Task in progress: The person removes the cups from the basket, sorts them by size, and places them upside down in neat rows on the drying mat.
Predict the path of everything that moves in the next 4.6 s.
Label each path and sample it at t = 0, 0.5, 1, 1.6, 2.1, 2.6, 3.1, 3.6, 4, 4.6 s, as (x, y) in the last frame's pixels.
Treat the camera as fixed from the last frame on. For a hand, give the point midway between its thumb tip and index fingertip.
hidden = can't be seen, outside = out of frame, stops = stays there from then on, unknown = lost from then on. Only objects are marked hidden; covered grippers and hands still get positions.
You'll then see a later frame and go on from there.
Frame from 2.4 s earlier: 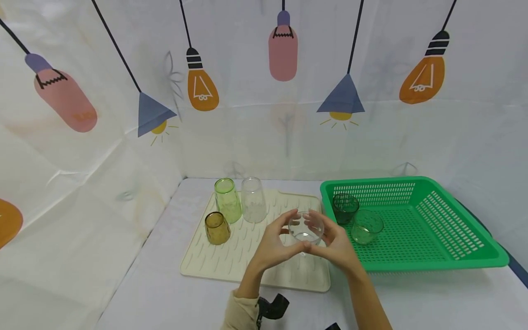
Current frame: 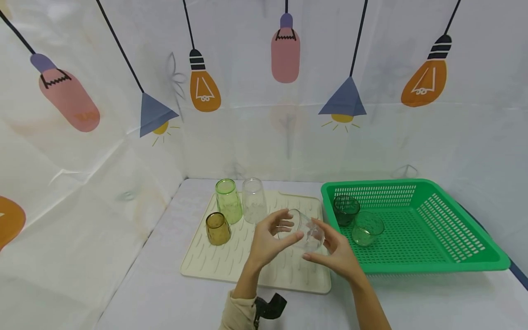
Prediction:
short clear glass: (304, 230) (303, 227) (304, 228) (307, 228) (309, 229) (314, 228) (305, 222) (290, 217) (278, 216) (260, 221)
left hand: (296, 223) (291, 220) (291, 220) (293, 222) (287, 224) (245, 248) (188, 261) stops
right hand: (310, 239) (314, 238) (316, 233) (314, 232) (319, 232) (321, 230) (311, 223) (294, 218) (281, 217) (260, 220)

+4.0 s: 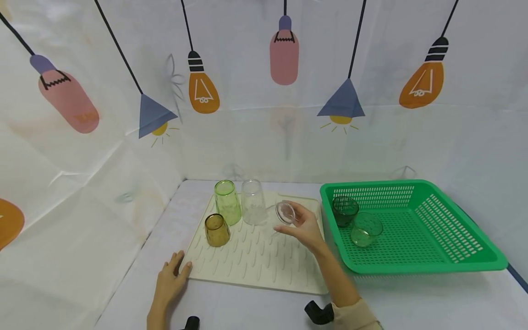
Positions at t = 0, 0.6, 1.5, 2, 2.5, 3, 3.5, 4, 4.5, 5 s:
short clear glass: (276, 217) (259, 222) (249, 234) (246, 232) (240, 233) stops
right hand: (279, 217) (259, 221) (248, 230) (243, 230) (237, 230) (238, 231) (250, 231) (274, 228) (310, 224) (347, 226)

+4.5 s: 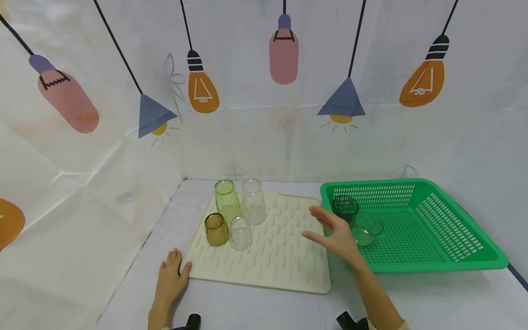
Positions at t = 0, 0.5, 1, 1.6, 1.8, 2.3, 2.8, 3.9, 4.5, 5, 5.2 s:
short pale green glass: (367, 229) (367, 229) (367, 229) (367, 229) (366, 229) (366, 229) (365, 230) (365, 222) (357, 225) (348, 228) (342, 230)
left hand: (182, 262) (181, 262) (182, 260) (181, 261) (182, 261) (182, 261) (181, 261) (179, 262) (183, 255) (202, 247) (213, 246)
right hand: (310, 223) (348, 225) (365, 225) (374, 227) (373, 229) (372, 229) (368, 233) (370, 220) (363, 224) (353, 227) (347, 228)

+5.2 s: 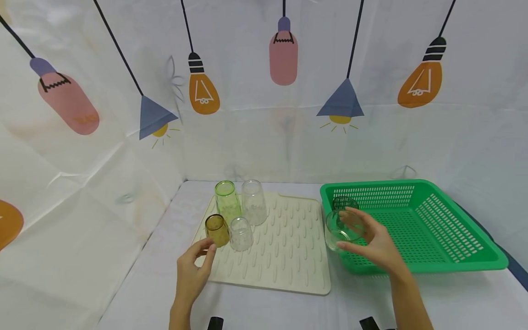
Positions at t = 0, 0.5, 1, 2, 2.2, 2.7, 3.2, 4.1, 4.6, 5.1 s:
short pale green glass: (342, 230) (329, 232) (317, 235) (304, 238) (303, 239) (302, 240) (301, 240) (300, 241) (299, 242) (295, 239)
left hand: (213, 247) (239, 244) (265, 239) (296, 239) (298, 239) (299, 240) (299, 240) (306, 241) (306, 242) (301, 238)
right hand: (346, 229) (332, 231) (318, 234) (306, 237) (305, 238) (306, 239) (304, 240) (303, 244) (302, 245) (309, 244)

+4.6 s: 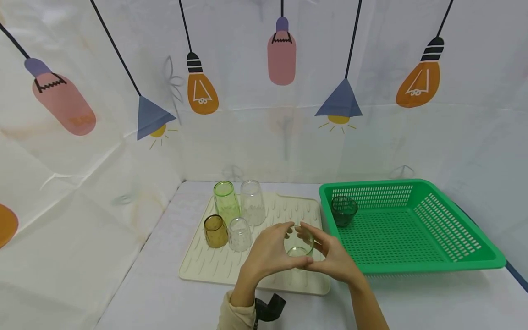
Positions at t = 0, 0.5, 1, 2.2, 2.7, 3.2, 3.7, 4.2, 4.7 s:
left hand: (305, 243) (300, 238) (290, 231) (288, 232) (279, 241) (240, 250) (183, 260) (171, 271) (182, 265)
right hand: (302, 245) (309, 244) (312, 243) (309, 237) (313, 238) (315, 238) (311, 236) (303, 234) (295, 233)

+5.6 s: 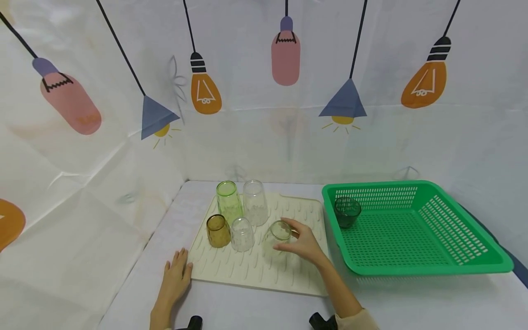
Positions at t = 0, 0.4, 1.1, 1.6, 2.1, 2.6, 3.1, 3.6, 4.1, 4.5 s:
short pale green glass: (277, 240) (273, 242) (268, 243) (265, 243) stops
right hand: (279, 235) (275, 235) (268, 238) (263, 240) (261, 241) (262, 243) (269, 244) (297, 238) (327, 234) (345, 235)

